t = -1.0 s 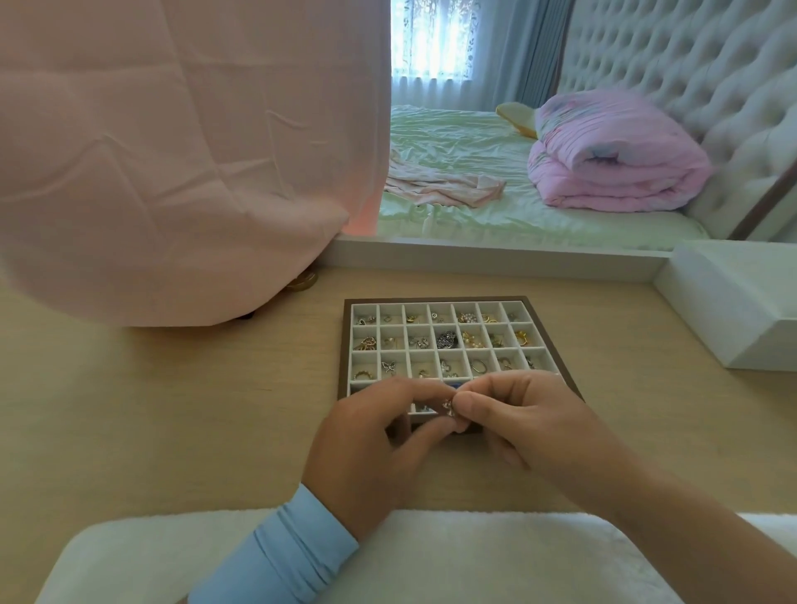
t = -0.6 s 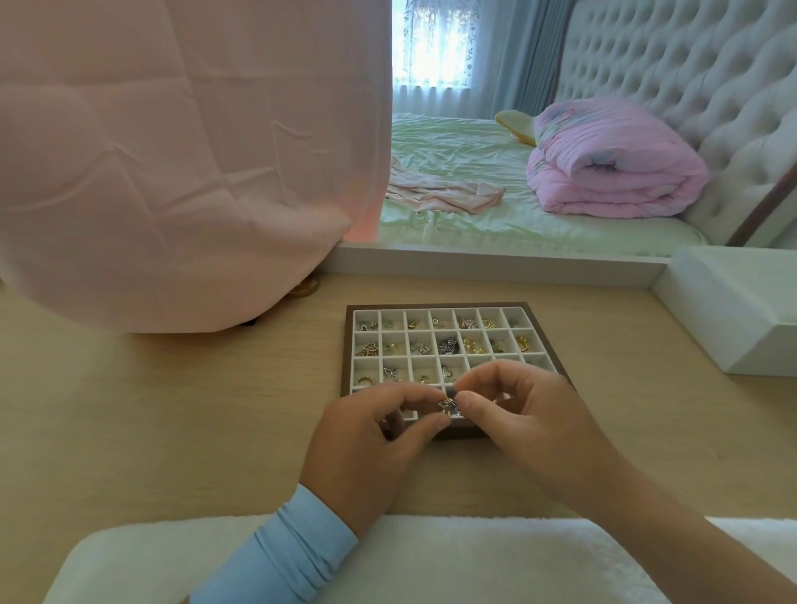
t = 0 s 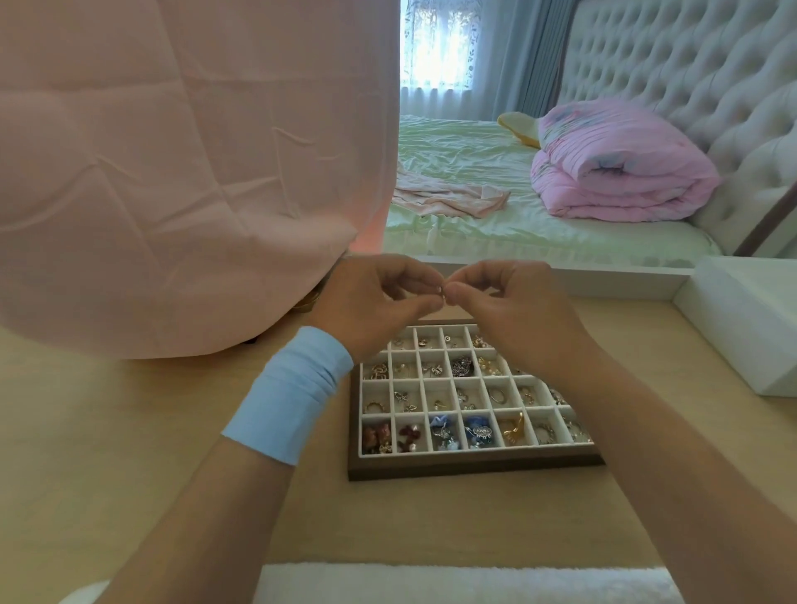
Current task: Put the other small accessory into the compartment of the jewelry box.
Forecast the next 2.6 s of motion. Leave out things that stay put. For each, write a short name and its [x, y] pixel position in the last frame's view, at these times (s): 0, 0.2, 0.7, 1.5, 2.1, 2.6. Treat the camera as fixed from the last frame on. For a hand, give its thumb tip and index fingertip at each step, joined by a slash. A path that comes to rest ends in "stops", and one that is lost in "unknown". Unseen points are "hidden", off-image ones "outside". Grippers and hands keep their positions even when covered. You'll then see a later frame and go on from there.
small silver earring: [443, 294] [431, 289] [415, 338] [433, 342] stops
brown jewelry box with white compartments: [468, 391] [468, 391] [468, 391] [468, 391] [467, 391] [443, 342]
left hand: [443, 299]/[445, 283] [410, 292]/[423, 289] [424, 348]/[442, 359] [411, 350]/[430, 323] [433, 479]/[389, 325] [401, 406]/[360, 311]
right hand: [446, 285]/[444, 293] [436, 292]/[439, 298] [431, 351]/[432, 357] [433, 343]/[425, 345] [529, 462]/[539, 339] [488, 396]/[512, 305]

